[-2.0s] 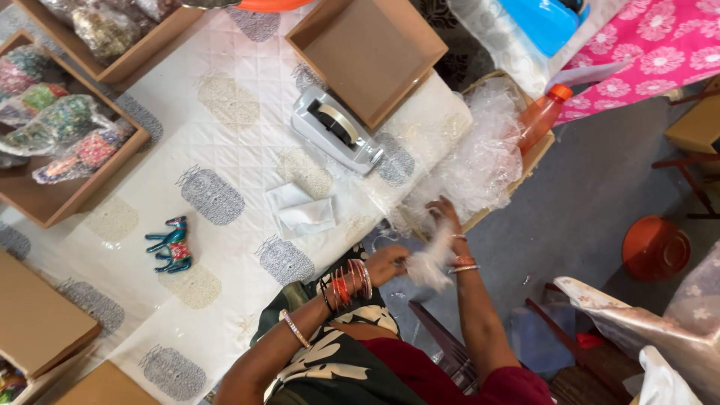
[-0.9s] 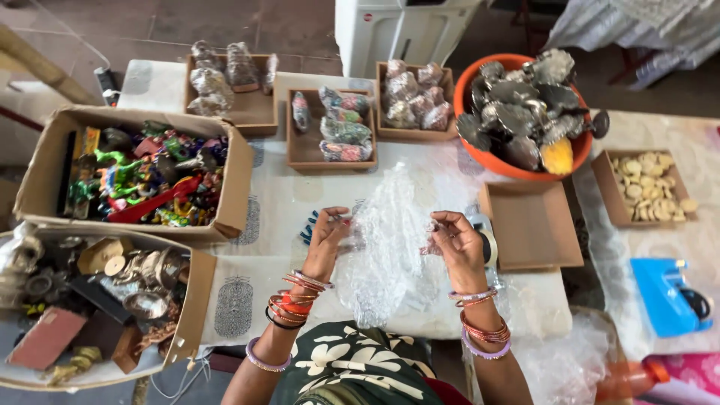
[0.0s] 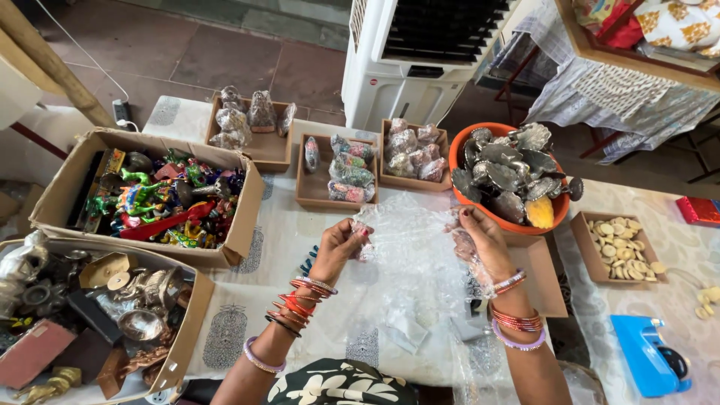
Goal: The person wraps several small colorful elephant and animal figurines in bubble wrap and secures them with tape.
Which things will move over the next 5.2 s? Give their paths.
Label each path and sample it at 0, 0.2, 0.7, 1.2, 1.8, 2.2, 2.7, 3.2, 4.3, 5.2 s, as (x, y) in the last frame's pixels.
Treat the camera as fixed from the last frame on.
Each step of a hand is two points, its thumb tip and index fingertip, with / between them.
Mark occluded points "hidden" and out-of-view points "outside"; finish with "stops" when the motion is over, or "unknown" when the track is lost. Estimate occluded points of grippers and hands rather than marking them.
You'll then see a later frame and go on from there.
clear bubble wrap sheet: (411, 253) (413, 260) (405, 270) (424, 303) (403, 331) (411, 346) (401, 359) (329, 330) (329, 334) (305, 331)
left hand: (363, 234)/(368, 233) (362, 226)/(365, 226) (395, 230)/(390, 230) (412, 251)/(409, 228) (413, 249)/(412, 258) (420, 258)/(421, 269) (417, 264)/(418, 270) (375, 251)/(376, 258) (378, 263)/(377, 268) (370, 266)/(371, 270)
right hand: (464, 214)/(455, 215) (465, 220)/(457, 219) (414, 247)/(437, 213) (426, 234)/(422, 229) (439, 246)/(435, 241) (443, 268)/(444, 263) (462, 284)/(462, 288) (447, 357)/(446, 352) (481, 367)/(479, 354) (502, 379)/(507, 353)

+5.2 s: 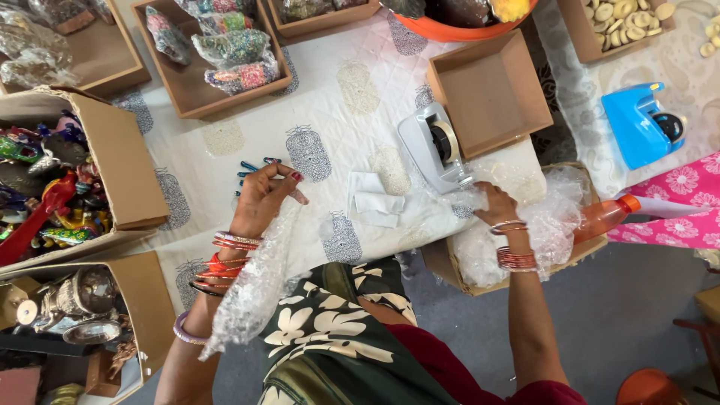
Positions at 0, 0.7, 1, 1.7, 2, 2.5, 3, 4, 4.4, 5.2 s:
clear bubble wrap sheet: (253, 281) (349, 281) (326, 265) (333, 241) (318, 244) (340, 219) (311, 209) (330, 199) (320, 213) (314, 224)
grey tape dispenser: (436, 149) (436, 149) (436, 149) (436, 149) (436, 149) (436, 149) (436, 149) (436, 149) (404, 156) (422, 154)
left hand: (295, 178)/(299, 180) (333, 182)/(330, 173) (282, 165)/(279, 159) (244, 164)/(284, 182) (313, 222)/(311, 195) (300, 229)/(299, 196) (270, 236)/(279, 214) (292, 200)/(314, 187) (294, 197)/(315, 185) (306, 202)/(316, 181)
right hand: (477, 209)/(478, 184) (350, 221)/(340, 179) (345, 216)/(325, 180) (352, 155)/(337, 143) (351, 136)/(341, 134) (348, 133)/(337, 117) (362, 144)/(356, 123) (354, 147)/(354, 135) (365, 157)/(368, 139) (351, 210)/(330, 212)

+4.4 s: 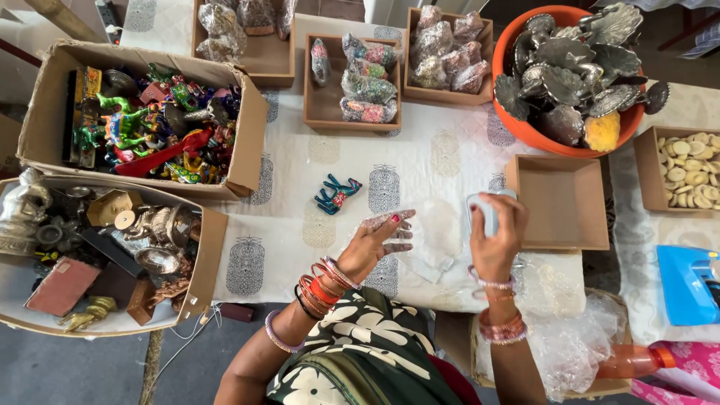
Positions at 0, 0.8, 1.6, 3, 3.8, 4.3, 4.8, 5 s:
clear bubble wrap sheet: (411, 242) (403, 249) (394, 250) (385, 248) (403, 250) (402, 259) (393, 263) (427, 263)
left hand: (396, 220)/(413, 217) (401, 228)/(412, 214) (411, 252)/(409, 210) (406, 255)/(411, 217) (400, 242)/(417, 226) (366, 215)/(395, 228) (369, 200)/(402, 210) (401, 222)/(432, 235)
right hand: (468, 209)/(479, 196) (442, 248)/(427, 243) (424, 249)/(426, 240) (472, 312)/(474, 301) (422, 256)/(423, 253) (442, 270)/(438, 274) (416, 299)/(413, 298) (472, 245)/(458, 217)

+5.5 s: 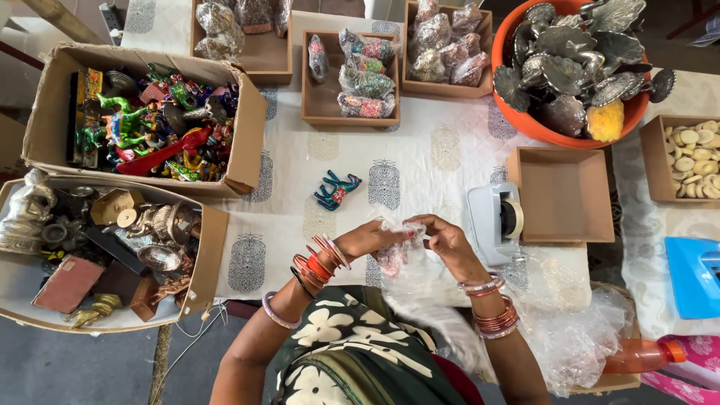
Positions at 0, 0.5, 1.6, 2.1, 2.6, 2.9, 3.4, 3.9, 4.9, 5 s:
teal painted horse figurine: (336, 190) (336, 190) (336, 190) (336, 190) (336, 190) (336, 190) (337, 188) (373, 221) (360, 224) (360, 221)
clear bubble wrap sheet: (411, 270) (416, 271) (384, 267) (379, 252) (365, 234) (350, 238) (371, 243) (387, 249) (359, 249) (358, 248)
left hand: (404, 238)/(405, 246) (396, 222)/(406, 232) (344, 185)/(350, 188) (324, 184)/(330, 183) (311, 190)/(312, 190) (307, 198)/(310, 199) (335, 206)/(332, 196) (368, 238)/(371, 225) (315, 213)/(322, 212) (327, 208)/(327, 210)
right hand: (430, 240)/(412, 223) (446, 208)/(440, 220) (407, 243)/(409, 240) (421, 232)/(416, 229) (415, 224)/(413, 212) (386, 237)/(385, 230) (389, 216)/(385, 210) (416, 226)/(417, 222) (378, 242)/(381, 228) (381, 237)/(381, 226)

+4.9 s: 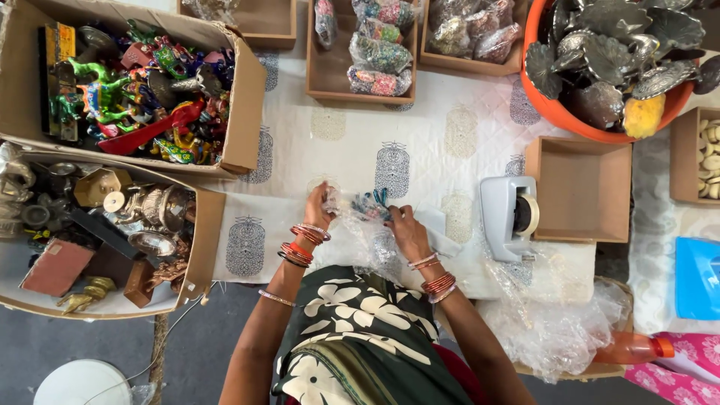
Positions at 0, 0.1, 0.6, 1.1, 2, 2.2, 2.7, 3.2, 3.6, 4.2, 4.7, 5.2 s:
teal painted horse figurine: (370, 206) (369, 206) (367, 208) (369, 208) (383, 199) (387, 197) (386, 194) (386, 188) (385, 186) (353, 191) (380, 193) (396, 200)
clear bubble wrap sheet: (367, 228) (366, 227) (364, 217) (368, 214) (386, 204) (386, 199) (386, 200) (374, 192) (374, 186) (345, 183) (375, 193) (383, 199)
left hand: (322, 188)/(330, 188) (335, 185)/(335, 186) (336, 179)/(329, 178) (338, 163)/(332, 160) (385, 231)/(390, 224) (398, 225)/(398, 223) (360, 214)/(376, 193) (394, 207)/(387, 190) (380, 204)/(382, 178) (366, 205)/(345, 180) (385, 209)/(379, 190) (354, 191)/(343, 169)
right hand: (387, 223)/(391, 208) (391, 217)/(392, 206) (387, 203)/(386, 186) (393, 202)/(392, 194) (410, 204)/(415, 182) (403, 201)/(413, 172) (409, 215)/(412, 181) (423, 188)/(425, 176) (405, 217)/(410, 201) (376, 185)/(348, 179) (399, 170)/(391, 174) (384, 248)/(383, 217)

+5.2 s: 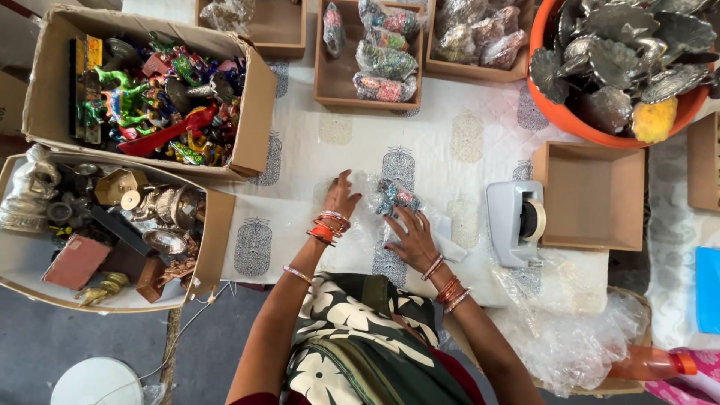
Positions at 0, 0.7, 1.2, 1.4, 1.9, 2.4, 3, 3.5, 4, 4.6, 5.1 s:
teal painted horse figurine: (396, 199) (382, 191) (382, 191) (375, 191) (377, 196) (371, 194) (378, 190) (369, 198) (375, 200) (375, 209) (380, 208)
clear bubble wrap sheet: (385, 200) (377, 196) (382, 184) (380, 180) (383, 185) (378, 185) (381, 184) (381, 183) (379, 174) (377, 182) (376, 179)
left hand: (357, 193)/(346, 171) (344, 202)/(341, 188) (359, 217)/(361, 203) (355, 211)/(359, 205) (356, 229)/(359, 225) (354, 234)/(359, 230) (352, 235)/(358, 231) (353, 238)/(362, 231) (355, 232)/(359, 227) (359, 233)/(365, 226) (362, 209)/(363, 204)
right hand: (385, 248)/(385, 218) (383, 221)/(384, 217) (431, 162)/(439, 148) (379, 220)/(368, 211) (384, 227)/(388, 216) (383, 201)/(383, 184) (387, 196)/(389, 180) (380, 204)/(381, 186) (380, 246)/(382, 213) (405, 235)/(387, 224) (399, 217)/(393, 210)

